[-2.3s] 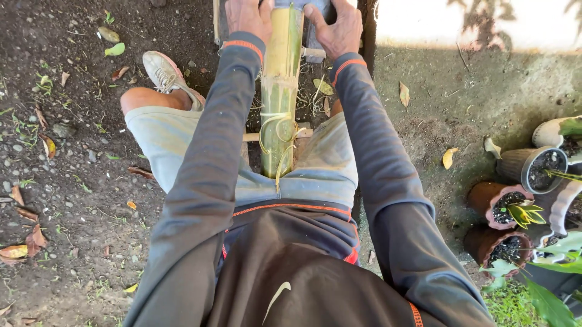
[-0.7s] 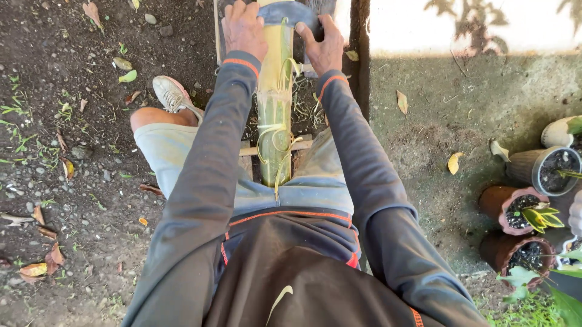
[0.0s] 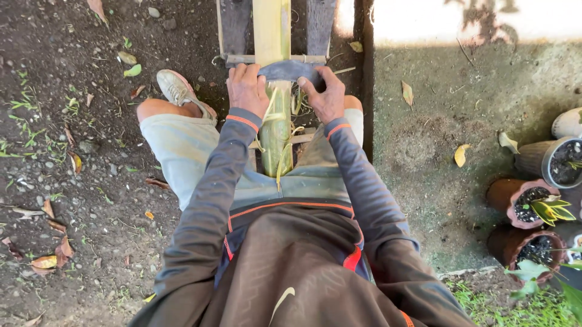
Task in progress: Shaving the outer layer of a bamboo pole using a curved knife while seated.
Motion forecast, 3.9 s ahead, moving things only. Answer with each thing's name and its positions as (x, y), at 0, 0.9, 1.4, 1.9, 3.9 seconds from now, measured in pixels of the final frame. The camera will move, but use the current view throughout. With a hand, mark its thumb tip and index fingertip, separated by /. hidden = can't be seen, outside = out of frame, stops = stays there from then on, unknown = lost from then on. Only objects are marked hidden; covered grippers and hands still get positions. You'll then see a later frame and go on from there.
curved knife: (289, 70) outside outside outside (288, 2)
right hand: (301, 77)/(313, 71) outside outside (289, 3)/(300, 4) (304, 8)/(328, 5)

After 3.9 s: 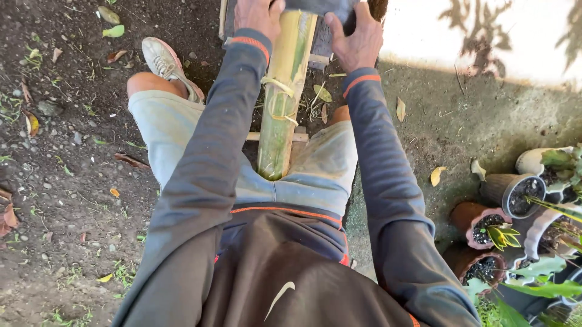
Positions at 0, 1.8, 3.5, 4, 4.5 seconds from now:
curved knife: (311, 5) (338, 0) (304, 43) (308, 0) (341, 6)
right hand: (327, 14)/(351, 16) (330, 2)/outside (313, 54)/(334, 62) (325, 14)/(340, 21) outside

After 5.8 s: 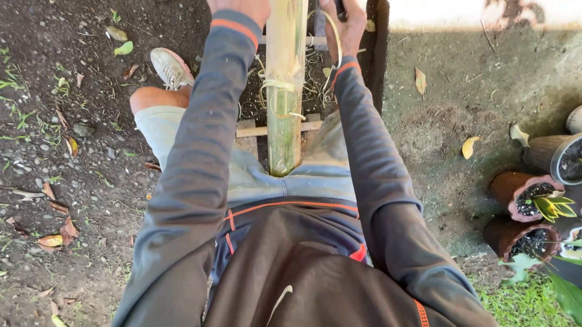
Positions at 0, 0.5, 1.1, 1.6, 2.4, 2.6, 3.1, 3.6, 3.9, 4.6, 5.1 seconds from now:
curved knife: (338, 7) (289, 73) (261, 67) (262, 71) (256, 69) (260, 74) (274, 11) (276, 28) (277, 38) (280, 36) (282, 35)
bamboo pole: (285, 77) (285, 77) (265, 91) (281, 57) (276, 85) (279, 90) (280, 83) stops
left hand: (257, 4)/(254, 5) (260, 85)/(248, 81) (287, 145)/(251, 125) (296, 150)/(279, 119) (294, 146)/(266, 117) (294, 150)/(269, 119) (238, 35)/(226, 25) outside (249, 51)/(243, 42) unknown
right hand: (324, 0)/outside (310, 82)/(320, 76) (291, 80)/(302, 65) (290, 86)/(300, 67) (282, 86)/(291, 72) (287, 90)/(295, 79) (314, 17)/(331, 9) outside (299, 49)/(312, 41) outside (304, 47)/(323, 45)

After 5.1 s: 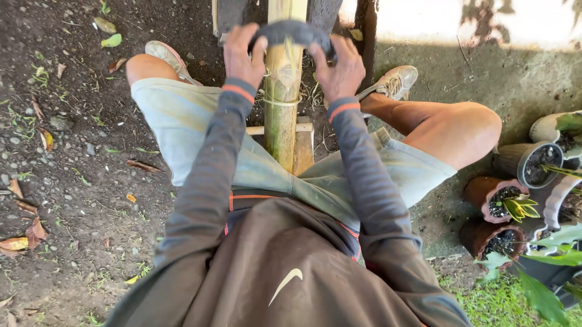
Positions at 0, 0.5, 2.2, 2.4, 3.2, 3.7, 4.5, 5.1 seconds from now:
curved knife: (289, 32) (287, 37) outside outside (329, 10) (334, 5) (291, 70) (288, 21)
right hand: (311, 44)/(328, 44) (310, 49)/(323, 43) outside (326, 5)/(338, 15) (320, 9)/(333, 7) (323, 0)/(337, 0) (313, 84)/(322, 86) (314, 34)/(329, 32)

